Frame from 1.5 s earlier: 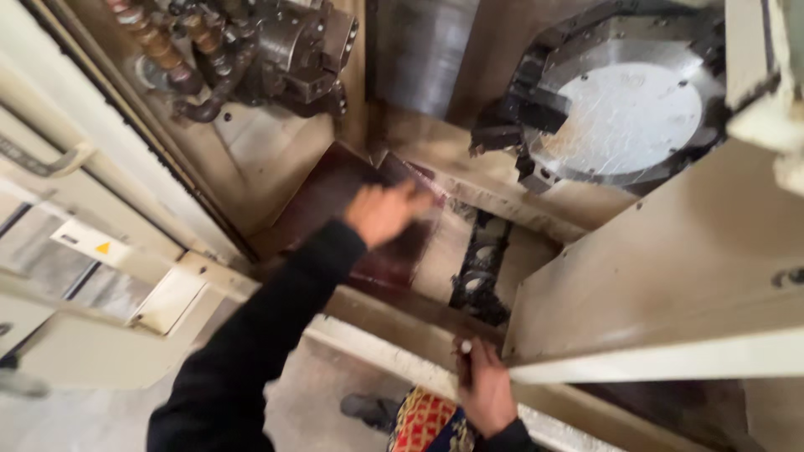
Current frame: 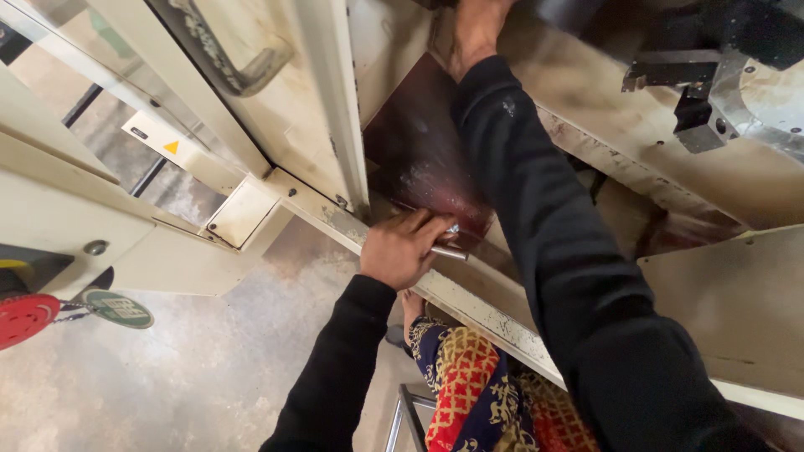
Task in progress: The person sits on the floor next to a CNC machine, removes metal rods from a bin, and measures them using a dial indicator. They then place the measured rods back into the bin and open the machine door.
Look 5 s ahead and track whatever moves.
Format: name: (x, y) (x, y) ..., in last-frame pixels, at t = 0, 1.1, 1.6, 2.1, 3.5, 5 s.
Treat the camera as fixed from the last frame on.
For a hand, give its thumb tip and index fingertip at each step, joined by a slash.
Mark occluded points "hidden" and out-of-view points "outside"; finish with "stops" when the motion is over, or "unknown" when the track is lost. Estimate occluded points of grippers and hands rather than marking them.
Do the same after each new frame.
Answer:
machined steel rod: (446, 251) (431, 226) outside outside (680, 412) (685, 422)
dark unmachined steel rod: (450, 234) (458, 241) outside outside outside hidden
left hand: (441, 249)/(451, 220) (426, 242)/(442, 219) outside outside (688, 421)/(686, 400) (687, 430)/(693, 413)
right hand: outside (493, 269)/(528, 215) outside/(749, 444) outside outside outside

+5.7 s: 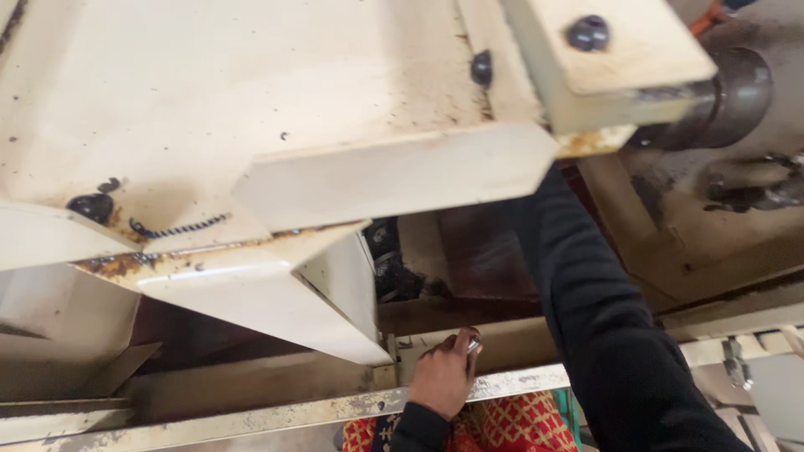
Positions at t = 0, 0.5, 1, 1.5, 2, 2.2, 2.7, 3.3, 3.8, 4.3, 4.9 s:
left sliding machine door: hidden outside outside outside outside outside outside outside outside outside (150, 299)
right sliding machine door: (747, 320) (747, 320) (747, 320) outside (725, 300) (624, 293) (453, 306) (445, 285) (475, 268) (485, 258) (472, 232)
machined steel rod: (471, 349) (475, 348) (483, 341) (474, 327) (490, 388) (406, 409) outside outside outside (18, 414) outside
machined steel rod: (475, 352) (478, 350) (487, 344) (479, 331) (494, 388) (411, 415) outside outside outside (10, 428) outside
left hand: (475, 353)/(468, 335) (478, 349)/(470, 332) (484, 344)/(480, 333) (477, 330)/(471, 319) (487, 388)/(492, 368) (415, 417)/(409, 396) outside outside outside (56, 383)/(48, 378) (257, 446)/(257, 426)
right hand: (489, 110)/(494, 85) (507, 115)/(502, 93) outside outside (618, 343)/(671, 306) (522, 354)/(548, 310) (386, 352)/(382, 337) (391, 340)/(393, 324) (392, 337)/(393, 321) (394, 341)/(396, 323) (399, 337)/(401, 316)

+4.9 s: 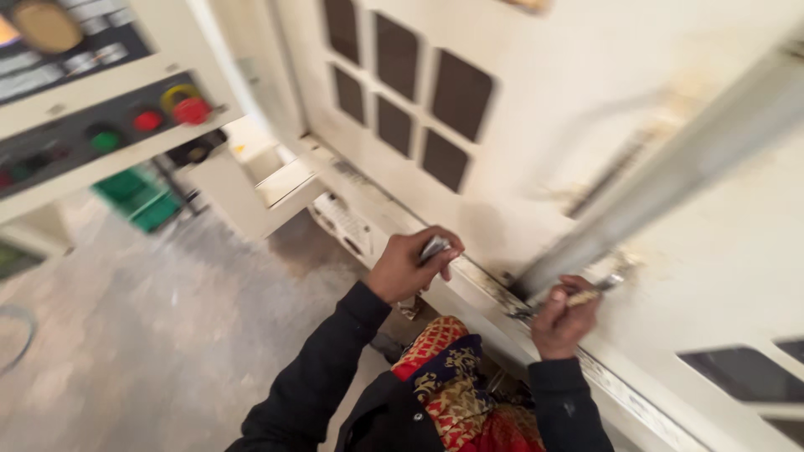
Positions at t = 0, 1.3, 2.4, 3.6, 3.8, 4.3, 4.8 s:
right sliding machine door: (703, 270) (630, 290) (777, 397) stops
machined steel rod: (432, 249) hidden (477, 364) outside outside outside outside
machined steel rod: (437, 251) hidden (473, 363) outside outside outside outside
left hand: (451, 252)/(455, 244) (77, 225)/(40, 206) (491, 364)/(503, 371) outside outside outside outside
right hand: (563, 288)/(571, 280) (569, 280)/(581, 276) (475, 394)/(485, 371) outside outside outside outside

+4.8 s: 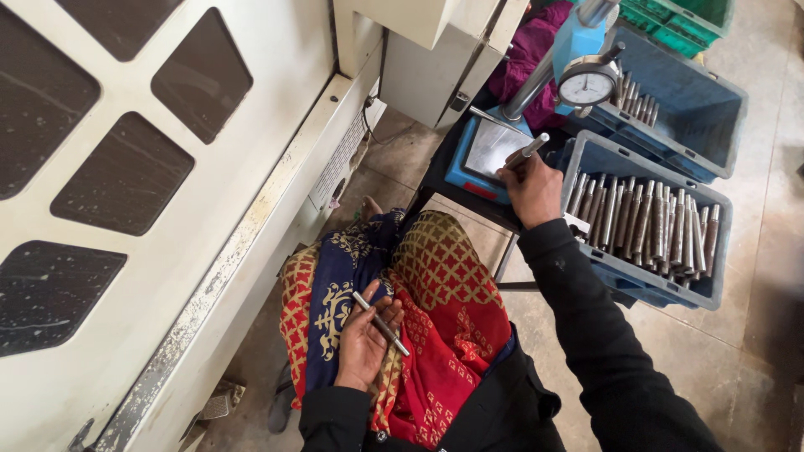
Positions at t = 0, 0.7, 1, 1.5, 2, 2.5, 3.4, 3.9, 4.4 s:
machined steel rod: (525, 152) (532, 135) (531, 133) (529, 131) (525, 153) (532, 145) (534, 132) (531, 126) (441, 212)
left hand: (371, 308)/(375, 283) (372, 308)/(377, 284) (373, 308)/(376, 284) (372, 307)/(376, 283) (371, 305)/(374, 281) (362, 303)/(363, 275) (362, 303)/(364, 276) (361, 300)/(363, 274) (350, 295)/(361, 269)
right hand: (501, 171)/(512, 164) (507, 154)/(520, 147) (506, 152)/(519, 145) (505, 151)/(517, 143) (503, 171)/(509, 167) (507, 163)/(514, 160) (509, 150)/(517, 149) (505, 147)/(515, 142) (442, 241)/(441, 240)

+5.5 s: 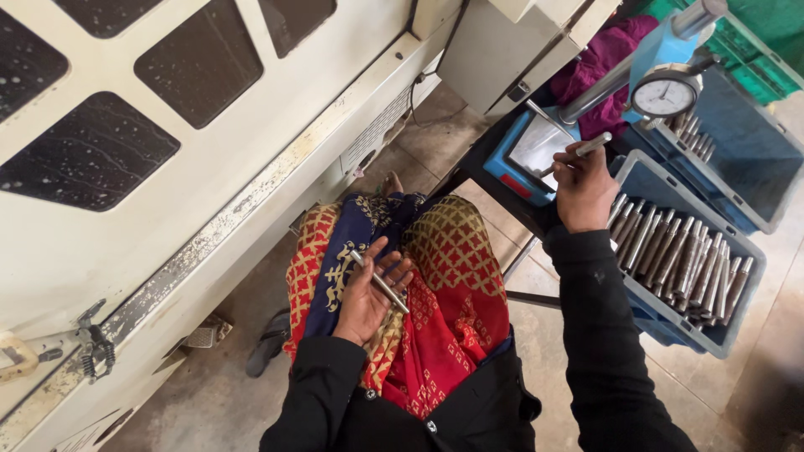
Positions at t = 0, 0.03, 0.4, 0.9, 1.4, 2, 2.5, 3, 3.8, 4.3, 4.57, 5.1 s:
machined steel rod: (379, 281) (379, 282) (378, 282) (377, 283) (377, 284) (376, 284) (379, 283) (460, 259) (599, 300) (554, 273) (486, 271) (427, 288)
machined steel rod: (577, 154) (578, 153) (573, 158) (583, 153) (594, 139) (595, 136) (563, 156) (467, 259) (608, 306) (565, 275) (501, 269) (447, 278)
small flat metal gauge: (609, 244) (609, 244) (609, 244) (609, 244) (609, 244) (609, 244) (609, 244) (609, 244) (592, 215) (519, 245) (457, 292) (420, 298)
left hand: (364, 258)/(382, 241) (364, 258)/(383, 242) (363, 259)/(380, 241) (362, 261)/(380, 243) (362, 261)/(379, 244) (362, 261)/(379, 244) (362, 259)/(382, 242) (465, 266)/(478, 245) (597, 234)/(595, 230) (528, 252)/(527, 238) (446, 259)/(467, 256) (413, 261)/(431, 272)
right hand: (559, 166)/(573, 149) (559, 166)/(573, 149) (549, 171)/(558, 162) (554, 166)/(563, 161) (562, 155)/(571, 151) (560, 152)/(570, 149) (538, 172)/(536, 173) (464, 290)/(466, 274) (592, 311)/(583, 303) (532, 288)/(534, 278) (475, 282)/(474, 271) (451, 302)/(446, 281)

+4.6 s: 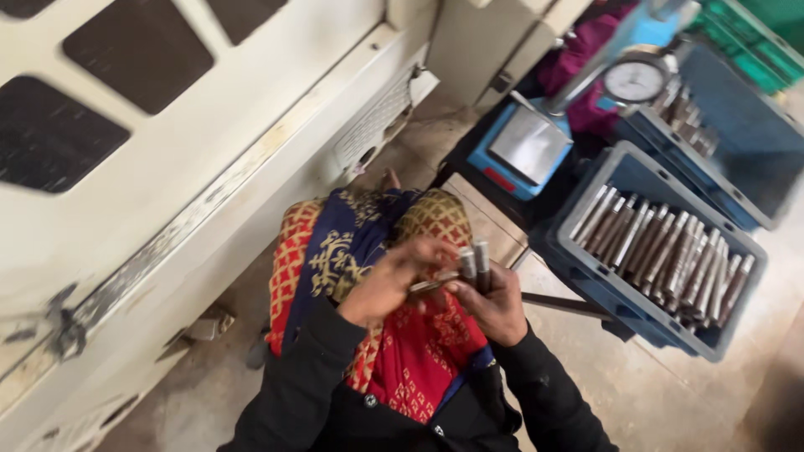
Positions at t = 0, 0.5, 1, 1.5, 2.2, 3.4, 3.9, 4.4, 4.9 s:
machined steel rod: (467, 266) (403, 281) (405, 290) (386, 288) (377, 286) (372, 292) (389, 287) (370, 289) (469, 253)
machined steel rod: (482, 264) (423, 271) (416, 266) (403, 275) (390, 271) (398, 281) (394, 277) (398, 273) (483, 253)
small flat metal gauge: (430, 285) (397, 291) (401, 285) (390, 297) (381, 294) (380, 294) (372, 283) (379, 290) (380, 295)
left hand: (421, 252)/(446, 250) (391, 255)/(409, 266) (391, 257)/(409, 265) (378, 257)/(401, 270) (368, 259)/(388, 268) (368, 260)/(388, 281) (360, 254)/(380, 268) (368, 257)/(388, 275) (370, 267)/(384, 287)
right hand: (455, 277)/(455, 265) (425, 296)/(423, 275) (407, 306)/(411, 283) (403, 301)/(403, 284) (400, 286)/(393, 262) (392, 303)/(396, 289) (390, 301)/(390, 272) (388, 303)/(389, 287) (468, 270)/(466, 268)

